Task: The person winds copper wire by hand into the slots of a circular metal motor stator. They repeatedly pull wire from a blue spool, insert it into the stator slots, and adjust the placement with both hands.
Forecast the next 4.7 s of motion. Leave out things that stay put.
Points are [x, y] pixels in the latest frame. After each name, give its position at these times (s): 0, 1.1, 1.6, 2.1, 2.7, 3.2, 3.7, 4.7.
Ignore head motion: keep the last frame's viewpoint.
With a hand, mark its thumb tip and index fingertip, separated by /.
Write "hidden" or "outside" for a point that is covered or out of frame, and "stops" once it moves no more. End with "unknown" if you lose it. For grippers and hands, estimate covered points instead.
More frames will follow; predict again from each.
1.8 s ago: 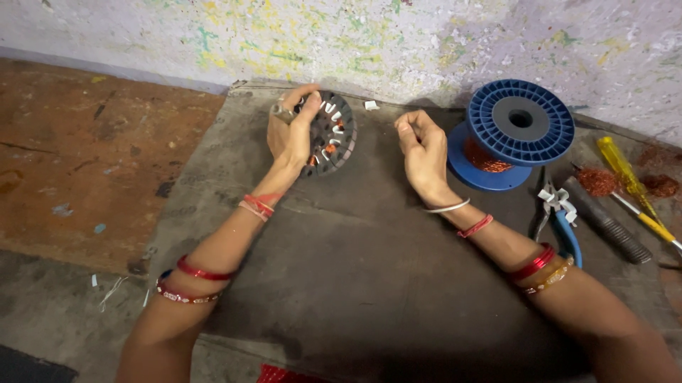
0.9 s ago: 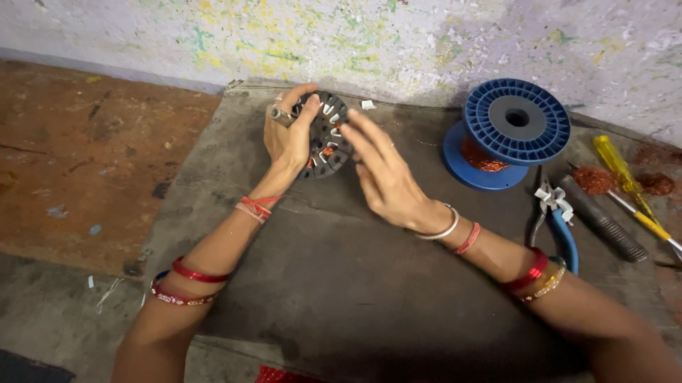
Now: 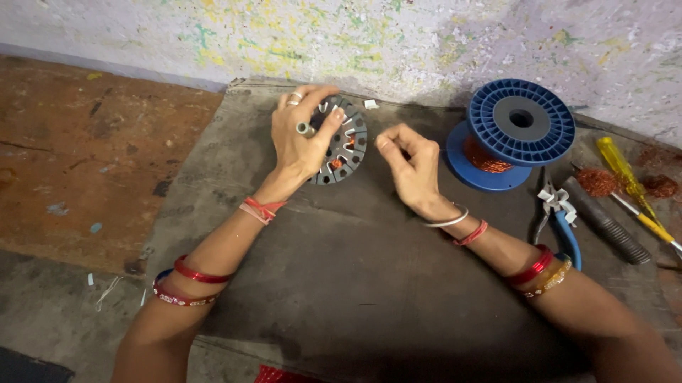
thin copper wire strand: [373, 139] [380, 132] [385, 125] hidden hidden [366, 138] [382, 125] [396, 119]
left hand: [341, 113]/[335, 91] [344, 116]/[339, 94] [315, 93]/[317, 87] [315, 93]/[317, 87] [318, 95]/[320, 89] [328, 102]/[324, 89] [339, 109]/[334, 90] [313, 90]/[318, 87]
right hand: [382, 139]/[382, 143] [395, 125]/[389, 132] [399, 124]/[394, 129] [393, 136]/[410, 92] [370, 164]/[349, 136] [375, 137]/[375, 136] [394, 124]/[390, 129] [407, 117]/[401, 122]

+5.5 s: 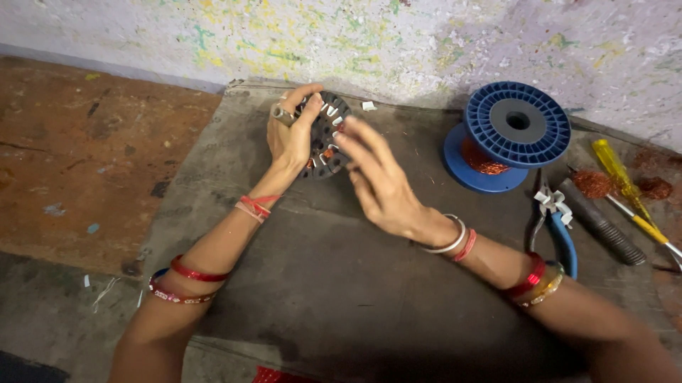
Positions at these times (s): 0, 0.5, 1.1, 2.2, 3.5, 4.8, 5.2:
thin copper wire strand: [374, 133] [361, 140] [377, 130] [391, 121] [361, 141] [389, 122] hidden
left hand: [317, 97]/[319, 90] [323, 100]/[323, 90] [336, 108]/[332, 91] [311, 92]/[316, 89] [324, 99]/[323, 89] [317, 95]/[321, 88] [319, 96]/[322, 90]
right hand: [357, 171]/[340, 139] [369, 141]/[371, 139] [390, 127]/[387, 130] [404, 116]/[400, 120] [369, 143]/[372, 140] [403, 119]/[400, 123] [386, 138]/[396, 101]

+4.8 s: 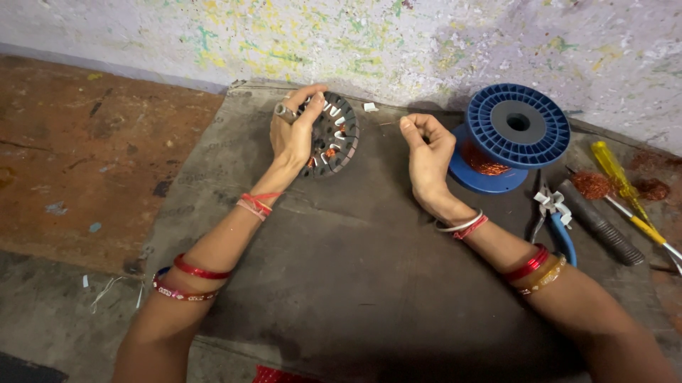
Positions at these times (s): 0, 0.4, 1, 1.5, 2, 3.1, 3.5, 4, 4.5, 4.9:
thin copper wire strand: [391, 123] hidden hidden hidden [367, 140] [384, 130] [378, 134] [370, 140] [362, 146] [375, 139]
left hand: [320, 97]/[324, 89] [322, 97]/[324, 91] [323, 99]/[325, 91] [331, 104]/[329, 91] [329, 103]/[329, 92] [336, 108]/[334, 93] [324, 95]/[326, 89] [328, 101]/[328, 91] [332, 104]/[330, 91] [344, 114]/[340, 96]
right hand: [405, 121]/[402, 125] [388, 140]/[399, 103] [357, 190]/[326, 178] [371, 157]/[365, 115] [374, 143]/[377, 141] [393, 129]/[394, 131] [406, 124]/[408, 113] [370, 163]/[361, 120] [368, 149]/[370, 143] [382, 138]/[384, 140]

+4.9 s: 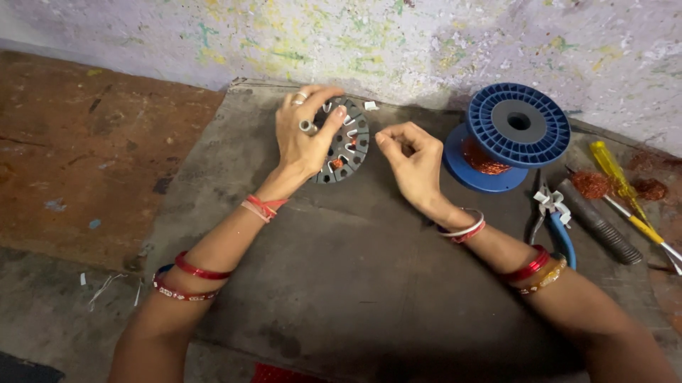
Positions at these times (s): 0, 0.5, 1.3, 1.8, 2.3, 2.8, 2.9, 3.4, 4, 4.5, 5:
blue spool of copper wire: [507, 137] [507, 137] [507, 137] [507, 137] [507, 137] [507, 137] [507, 137] [507, 137] [516, 137] [513, 123] [508, 123]
thin copper wire strand: [374, 137] [375, 133] hidden hidden hidden hidden hidden hidden hidden [446, 220] [448, 211]
left hand: [343, 112]/[339, 93] [347, 116]/[342, 96] [326, 93]/[328, 88] [332, 104]/[325, 87] [312, 84]/[270, 43] [471, 196]/[502, 153] [466, 192]/[484, 156] [430, 182]/[433, 182] [422, 222]/[421, 217] [424, 236]/[424, 231] [435, 216]/[436, 211]
right hand: [381, 137]/[383, 138] [382, 133]/[386, 140] [401, 120]/[406, 129] [396, 129]/[400, 132] [366, 159]/[374, 158] [353, 220]/[341, 193] [352, 222]/[337, 201] [388, 268]/[363, 232] [455, 126]/[513, 107] [477, 123]/[518, 85] [482, 132]/[504, 63]

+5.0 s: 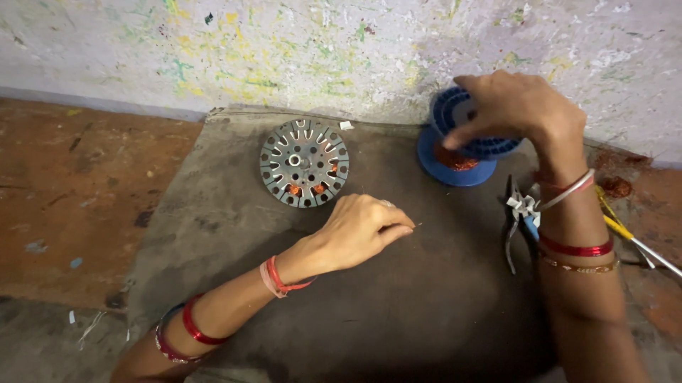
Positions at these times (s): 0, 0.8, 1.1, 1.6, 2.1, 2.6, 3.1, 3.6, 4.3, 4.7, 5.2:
blue spool of copper wire: [469, 136] [467, 132] [467, 136] [467, 135] [464, 137] [460, 135] [451, 133] [444, 125] [445, 128] [441, 128] [439, 128]
thin copper wire strand: [418, 224] [417, 221] [416, 220] [421, 215] [414, 218] hidden hidden hidden [395, 183] [392, 175] [381, 186]
left hand: [406, 230]/[408, 226] [405, 231]/[403, 224] [406, 231]/[402, 225] [405, 231]/[405, 223] [404, 227]/[404, 218] [403, 225]/[404, 219] [394, 212]/[398, 205] [385, 207]/[389, 197] [384, 193]/[379, 190] [376, 189]/[377, 178] [340, 185]/[352, 147]
right hand: [444, 148]/[458, 83] [423, 133]/[449, 93] [451, 155]/[452, 98] [437, 144]/[458, 91] [455, 160]/[448, 98] [477, 159]/[457, 100] [456, 159]/[452, 113] [442, 139]/[421, 76] [452, 153]/[438, 86] [431, 155]/[441, 111] [435, 156]/[440, 119]

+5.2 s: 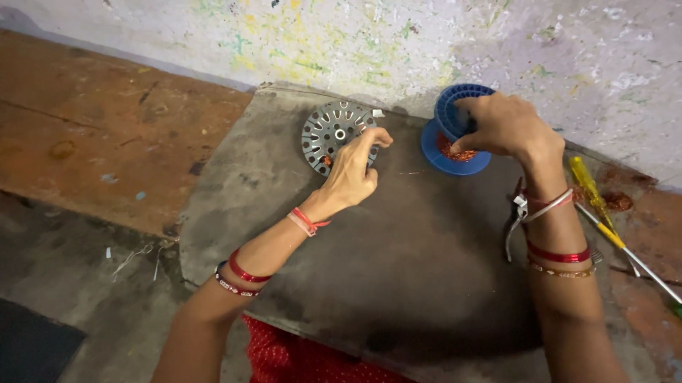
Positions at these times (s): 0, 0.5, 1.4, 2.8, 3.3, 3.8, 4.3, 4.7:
thin copper wire strand: [405, 172] hidden hidden hidden hidden hidden hidden [378, 148]
left hand: [369, 166]/[386, 135] [381, 174]/[397, 159] [399, 196]/[397, 191] [393, 167]/[399, 161] [394, 165]/[397, 160] [381, 165]/[399, 154] [365, 135]/[349, 91] [360, 136]/[345, 102]
right hand: [456, 153]/[465, 122] [452, 154]/[460, 112] [438, 133]/[476, 119] [478, 151]/[467, 105] [443, 128]/[483, 116] [474, 157]/[474, 120] [382, 156]/[384, 143] [383, 149]/[385, 144]

